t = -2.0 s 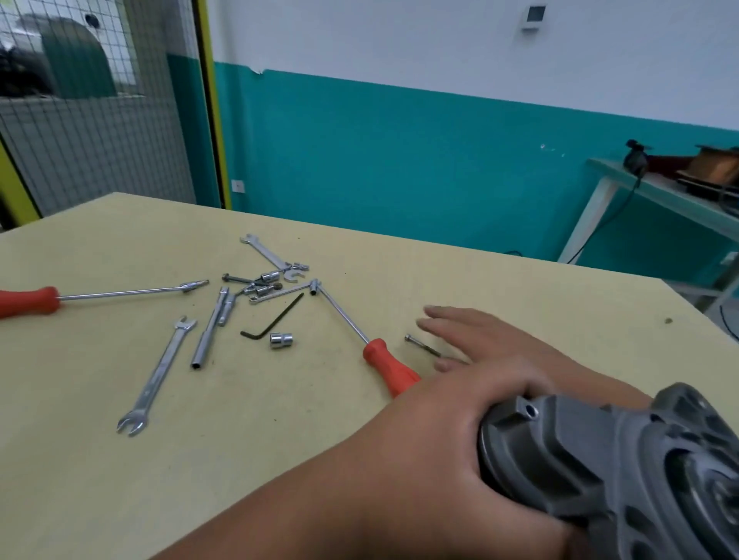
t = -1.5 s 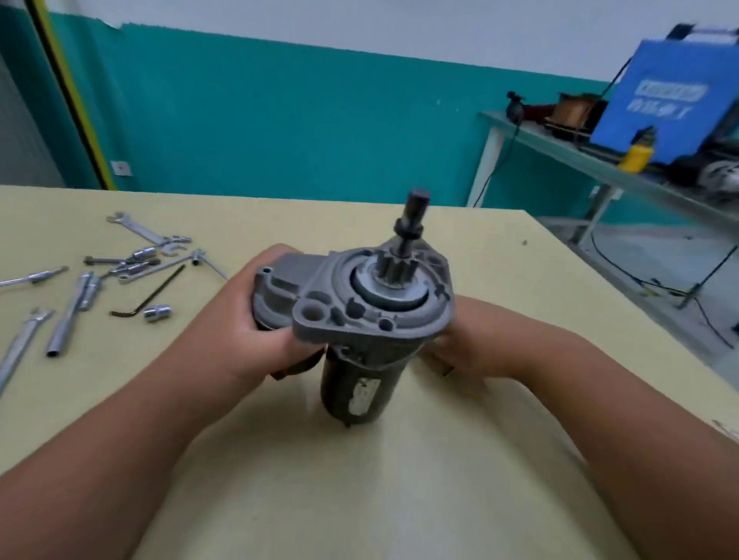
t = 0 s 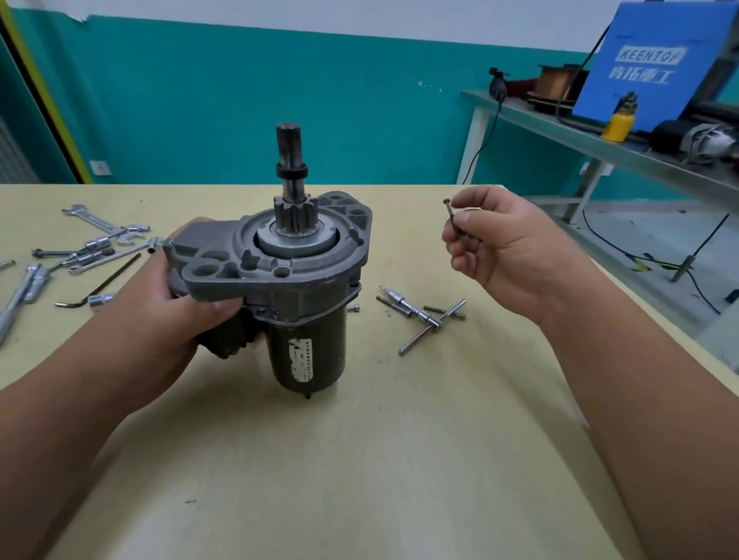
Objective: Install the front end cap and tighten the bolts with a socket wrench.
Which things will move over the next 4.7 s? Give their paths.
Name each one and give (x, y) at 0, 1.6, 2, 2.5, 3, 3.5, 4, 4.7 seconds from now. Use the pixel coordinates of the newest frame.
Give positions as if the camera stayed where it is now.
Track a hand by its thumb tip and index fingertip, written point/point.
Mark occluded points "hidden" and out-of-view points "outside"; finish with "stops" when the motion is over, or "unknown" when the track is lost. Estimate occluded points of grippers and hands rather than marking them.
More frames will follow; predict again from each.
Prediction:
starter motor with grey end cap: (283, 277) hidden (317, 283) (308, 279) (308, 278) (377, 276) (376, 269) (363, 269)
thin dark bolt: (453, 216) hidden (225, 242) (200, 240) (200, 241) (301, 220) (308, 221) (287, 222)
chrome T-handle socket wrench: (423, 318) (423, 318) (423, 318) (420, 315) (428, 259) outside (335, 63) (301, 90)

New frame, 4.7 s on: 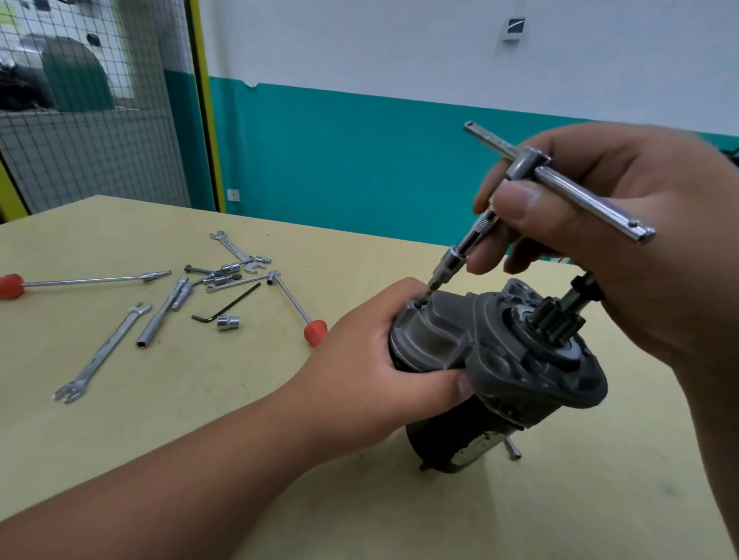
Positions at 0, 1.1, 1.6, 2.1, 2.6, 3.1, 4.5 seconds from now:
chrome T-handle socket wrench: (499, 206) (489, 210) (489, 207) (488, 204) (475, 207) (465, 209) (470, 211)
right hand: (494, 175)/(473, 196) (497, 204)/(474, 163) unknown

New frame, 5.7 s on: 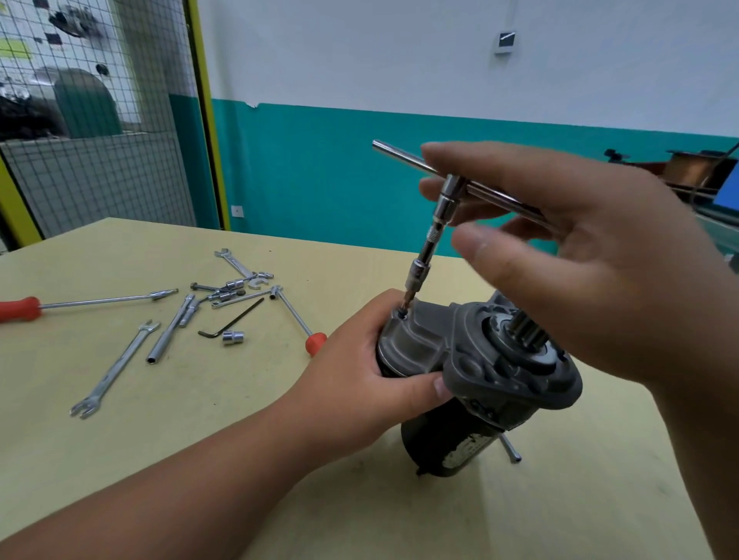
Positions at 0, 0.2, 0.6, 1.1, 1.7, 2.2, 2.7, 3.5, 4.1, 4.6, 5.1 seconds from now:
chrome T-handle socket wrench: (441, 219) (446, 221) (453, 223) (470, 233) (461, 228) (442, 222) (441, 224) (454, 226) (447, 228) (437, 223) (448, 239)
right hand: (461, 217)/(429, 131) (469, 217)/(435, 151) (533, 195)/(446, 160) (505, 201)/(460, 168) (485, 225)/(445, 179) (459, 203)/(446, 170) (449, 197)/(446, 163) (510, 199)/(443, 174) (485, 215)/(442, 168) (460, 204)/(431, 159) (454, 201)/(421, 166)

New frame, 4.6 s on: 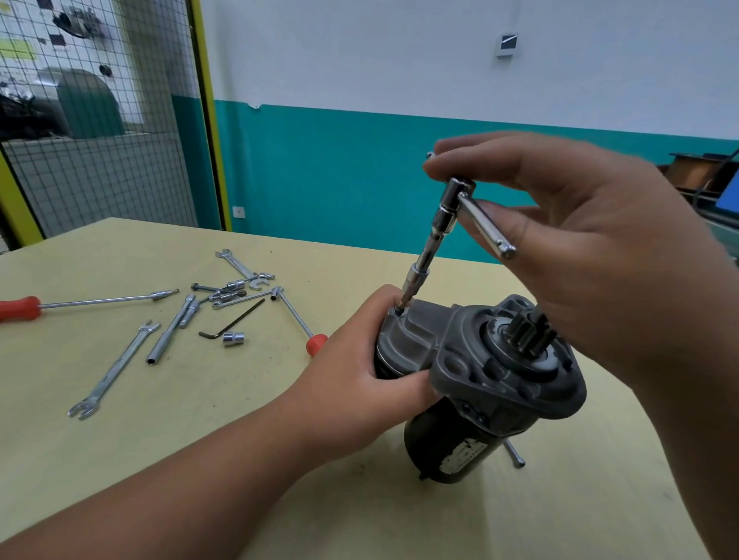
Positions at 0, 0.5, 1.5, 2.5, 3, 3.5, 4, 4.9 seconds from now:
chrome T-handle socket wrench: (442, 224) (453, 240) (470, 231) (459, 228) (470, 232) (466, 230) (464, 233) (473, 242)
right hand: (465, 204)/(436, 158) (460, 202)/(425, 165) (487, 206)/(452, 201) (471, 195)/(443, 172) (478, 196)/(438, 192) (484, 226)/(436, 182) (476, 245)/(438, 155) (482, 183)/(422, 169)

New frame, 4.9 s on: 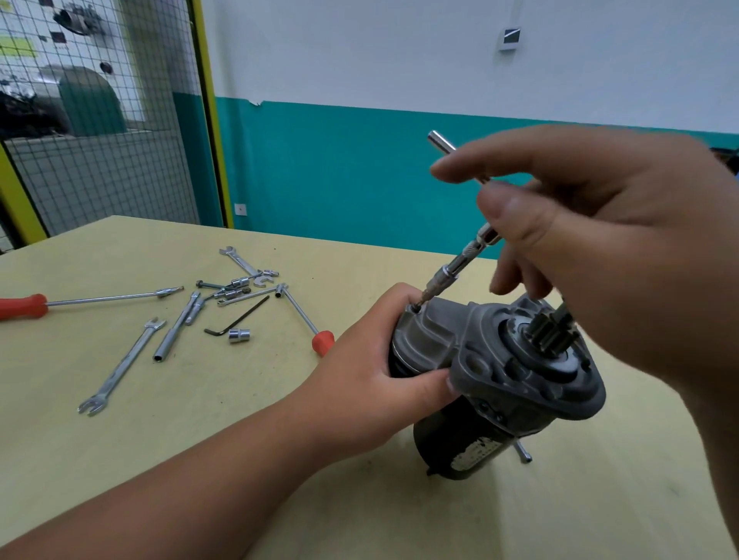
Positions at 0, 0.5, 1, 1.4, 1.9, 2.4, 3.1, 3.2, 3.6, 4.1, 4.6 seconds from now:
chrome T-handle socket wrench: (485, 237) (474, 221) (479, 225) (474, 230) (474, 230) (473, 230) hidden hidden hidden (490, 223) hidden
right hand: (495, 177)/(434, 163) (499, 225)/(458, 184) (500, 208)/(480, 194) (482, 188)/(463, 191) unknown

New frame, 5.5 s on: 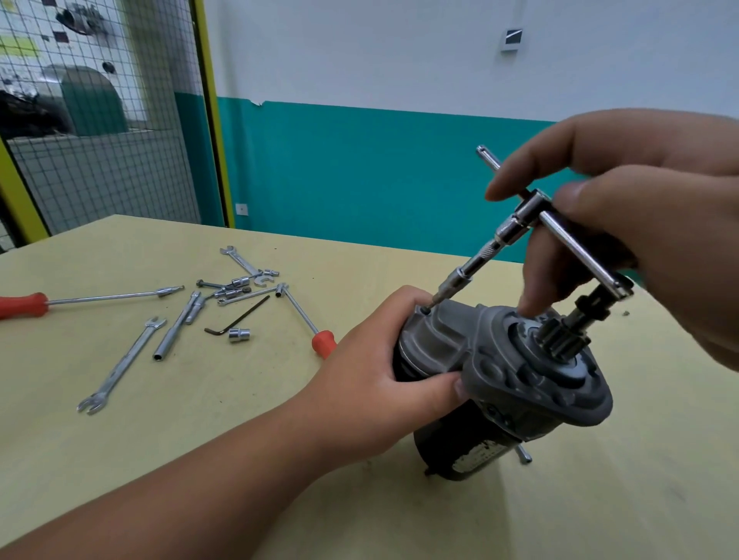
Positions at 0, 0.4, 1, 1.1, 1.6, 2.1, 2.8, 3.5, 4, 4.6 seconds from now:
chrome T-handle socket wrench: hidden (505, 235) (492, 232) (490, 226) (497, 229) (509, 233) hidden hidden hidden hidden

